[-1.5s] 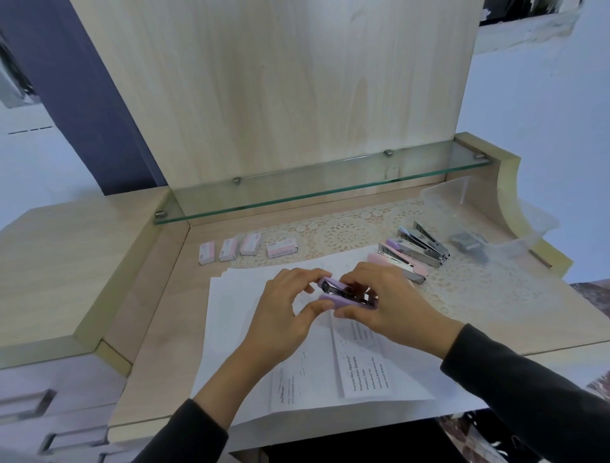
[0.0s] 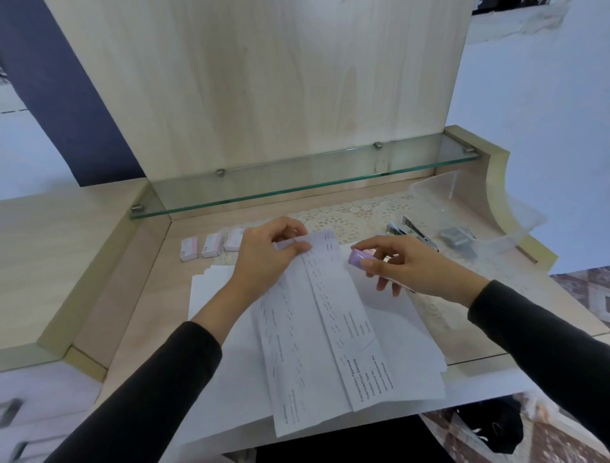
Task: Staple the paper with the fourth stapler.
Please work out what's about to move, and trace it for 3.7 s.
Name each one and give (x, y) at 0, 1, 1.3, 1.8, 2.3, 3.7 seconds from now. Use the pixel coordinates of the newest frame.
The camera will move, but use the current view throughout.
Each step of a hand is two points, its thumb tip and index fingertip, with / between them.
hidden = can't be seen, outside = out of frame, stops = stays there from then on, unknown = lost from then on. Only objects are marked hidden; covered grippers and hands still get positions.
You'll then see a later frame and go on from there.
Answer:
purple mini stapler: (368, 261) (362, 274) (362, 279) (361, 278) (369, 287) (382, 266)
folded printed paper: (318, 329) (314, 322) (307, 320) (309, 323) (298, 321) (303, 324)
left hand: (308, 242)/(304, 234) (316, 229)/(317, 217) (313, 228)/(313, 217) (315, 232)/(315, 220) (302, 233)/(302, 220) (275, 319)/(268, 284)
right hand: (356, 259)/(346, 246) (337, 278)/(378, 278) (338, 287)/(369, 282) (338, 280)/(375, 280) (349, 294)/(360, 283) (326, 310)/(322, 276)

